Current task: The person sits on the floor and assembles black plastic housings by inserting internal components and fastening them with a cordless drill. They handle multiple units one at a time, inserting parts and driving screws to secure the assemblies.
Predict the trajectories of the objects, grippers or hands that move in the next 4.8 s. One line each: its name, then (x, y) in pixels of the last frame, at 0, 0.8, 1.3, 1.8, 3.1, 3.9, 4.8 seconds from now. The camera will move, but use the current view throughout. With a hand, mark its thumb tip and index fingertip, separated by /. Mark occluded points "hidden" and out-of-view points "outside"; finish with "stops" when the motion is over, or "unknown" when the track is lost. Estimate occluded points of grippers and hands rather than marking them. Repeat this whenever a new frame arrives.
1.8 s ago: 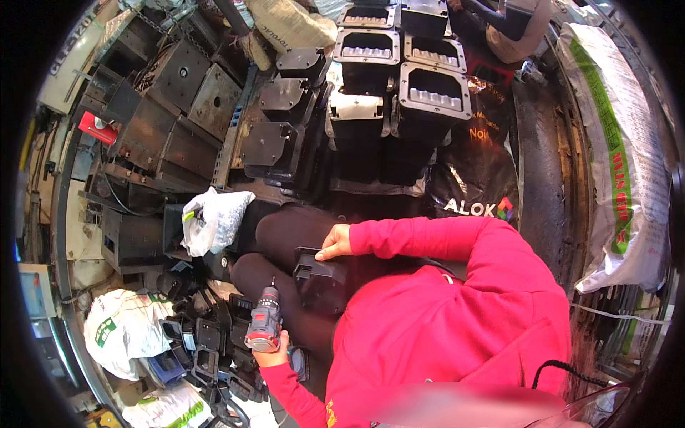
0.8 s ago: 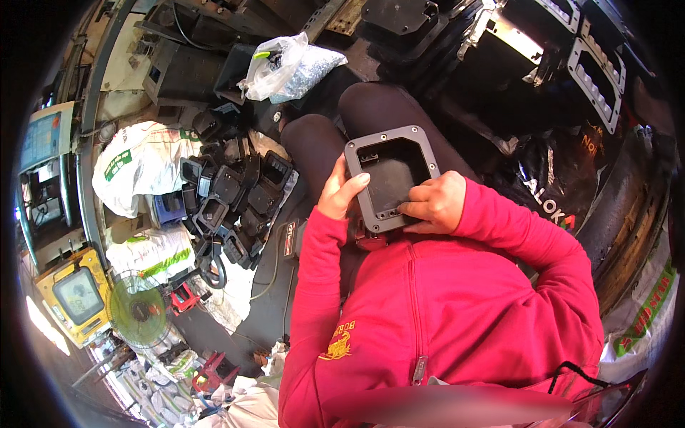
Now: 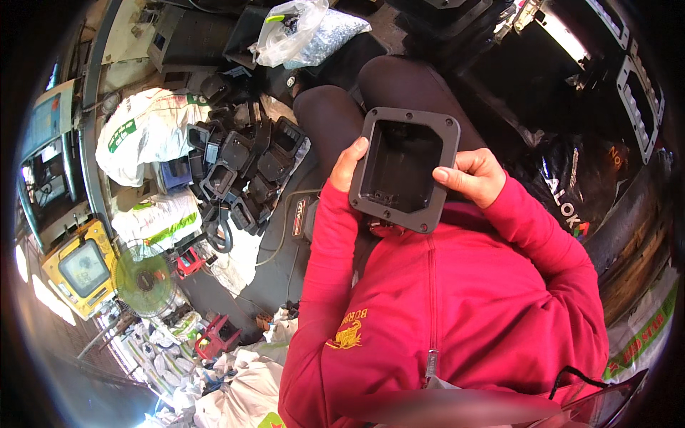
black square plastic housing: (404, 169) (412, 160) (414, 158) (409, 157) (477, 165) (480, 136) (453, 133)
left hand: (357, 142)/(388, 138) (357, 139)/(388, 144) (350, 135)/(379, 139) (347, 134)/(376, 137) (435, 171)/(443, 136) (441, 168)/(440, 126) (379, 138)/(398, 111)
right hand: (436, 175)/(429, 181) (454, 151)/(449, 167) (456, 143)/(451, 157) (456, 143)/(462, 161) (464, 149)/(446, 154) (450, 163)/(439, 161) (475, 124)/(472, 125)

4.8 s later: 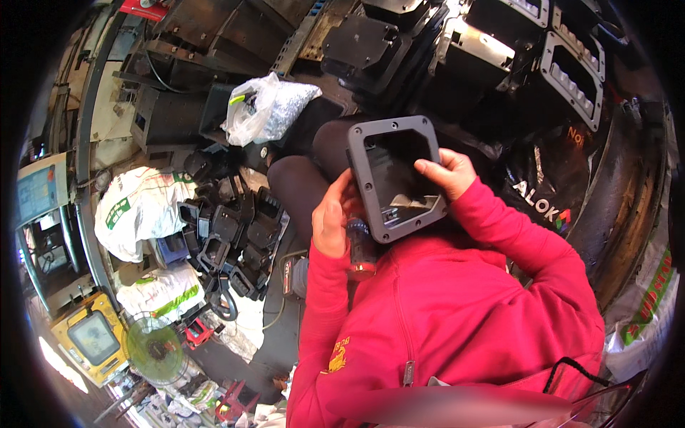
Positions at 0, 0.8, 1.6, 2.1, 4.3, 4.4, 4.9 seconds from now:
black square plastic housing: (397, 178) (364, 192) (297, 232) (304, 239) (331, 238) (330, 237) (329, 251)
left hand: (330, 201)/(348, 171) (325, 187)/(335, 194) (282, 227)/(289, 212) (290, 229)/(294, 217) (305, 227)/(318, 223) (304, 226)/(317, 226) (305, 234)/(319, 228)
right hand: (417, 163)/(416, 164) (389, 186)/(393, 203) (424, 151)/(429, 147) (406, 125)/(414, 119) (420, 164)/(436, 182) (421, 162)/(435, 180) (420, 160)/(432, 178)

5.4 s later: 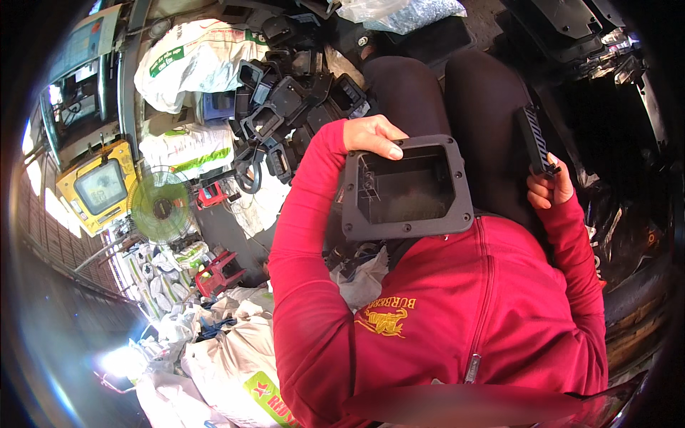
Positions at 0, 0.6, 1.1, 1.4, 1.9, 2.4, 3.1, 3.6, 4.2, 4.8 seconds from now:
black square plastic housing: (407, 187) (421, 181) (394, 157) (391, 163) (391, 166) (386, 169) (386, 163) (393, 158) (386, 165) (392, 156)
left hand: (396, 158)/(412, 157) (406, 153)/(415, 155) (382, 124)/(372, 133) (383, 132)/(372, 140) (379, 134)/(364, 144) (372, 142)/(378, 141) (375, 142)/(385, 127) (375, 135)/(382, 128) (368, 138)/(383, 126) (375, 132)/(389, 120)

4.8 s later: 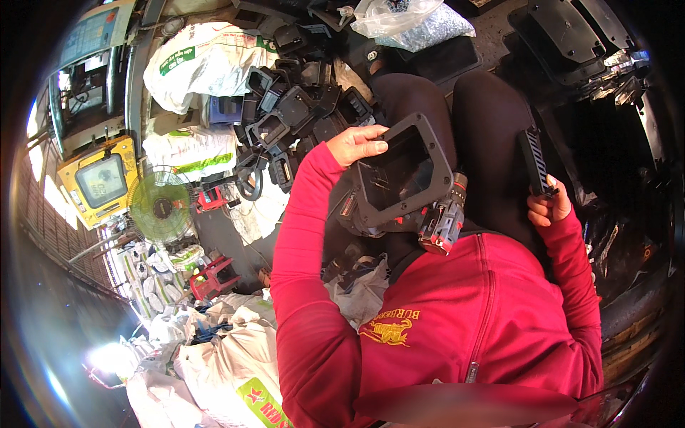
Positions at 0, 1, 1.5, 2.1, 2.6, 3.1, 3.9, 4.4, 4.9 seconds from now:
black square plastic housing: (398, 171) (431, 142) (427, 156) (424, 152) (423, 159) (436, 153) (427, 158) (409, 153) (396, 155)
black ribbed plastic handle insert: (535, 162) (534, 161) (531, 161) (529, 166) (529, 170) (535, 167) (535, 164) (505, 187) (473, 174)
left hand: (384, 147)/(397, 136) (407, 180)/(415, 176) (408, 195)/(416, 189) (390, 165)/(363, 132) (391, 179)/(380, 118) (403, 153)/(392, 107) (384, 134)/(393, 117) (363, 133)/(374, 113) (350, 136)/(356, 114)
right hand: (549, 174)/(545, 192) (545, 171)/(544, 191) (543, 168)/(543, 192) (542, 181)/(529, 184) (543, 187)/(530, 186) (548, 183)/(537, 184) (546, 173)/(540, 186) (511, 206)/(513, 208) (494, 193)/(501, 150)

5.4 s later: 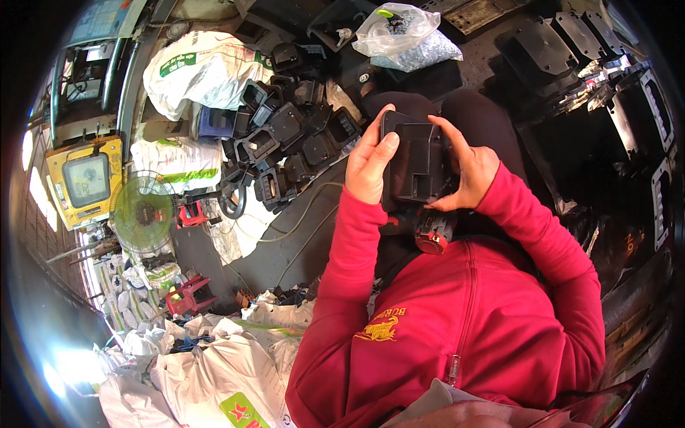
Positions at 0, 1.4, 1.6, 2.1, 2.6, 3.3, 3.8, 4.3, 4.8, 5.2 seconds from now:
black square plastic housing: (413, 163) (489, 185) (481, 191) (440, 205) (433, 211) (428, 218) (425, 203) (414, 221) (414, 220) (421, 207)
left hand: (391, 135)/(391, 108) (454, 120)/(437, 71) (446, 155)/(444, 120) (387, 158)/(402, 152) (379, 162)/(395, 157) (375, 163)/(395, 161) (364, 170)/(376, 159) (367, 185)/(372, 169) (378, 191)/(381, 162) (396, 173)/(396, 141)
right hand: (432, 206)/(439, 115) (496, 177)/(447, 164) (485, 176)/(436, 171) (445, 173)/(398, 179) (449, 177)/(404, 186) (454, 176)/(413, 189) (475, 174)/(432, 186) (464, 186)/(426, 210) (451, 228)/(426, 225) (455, 222)/(428, 213)

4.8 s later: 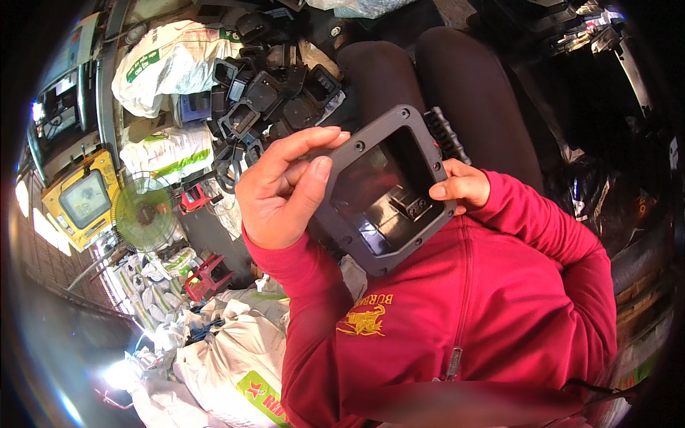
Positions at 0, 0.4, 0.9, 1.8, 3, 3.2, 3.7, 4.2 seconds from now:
black square plastic housing: (382, 190) (388, 175) (390, 164) (413, 139) (429, 111) (489, 98) (501, 105) (513, 104)
black ribbed plastic handle insert: (446, 137) (446, 137) (446, 137) (446, 137) (446, 137) (446, 137) (446, 137) (475, 165)
left hand: (327, 168)/(325, 134) (344, 145)/(339, 107) (356, 148)/(336, 92) (364, 159)/(359, 100) (358, 121)/(356, 87) (418, 148)/(427, 118) (434, 153)/(432, 126) (437, 147)/(438, 120)
right hand: (431, 193)/(405, 189) (436, 185)/(405, 176) (438, 187)/(407, 170) (433, 186)/(418, 177) (458, 156)/(441, 138) (509, 140)/(490, 133) (526, 141)/(497, 145) (517, 141)/(503, 151)

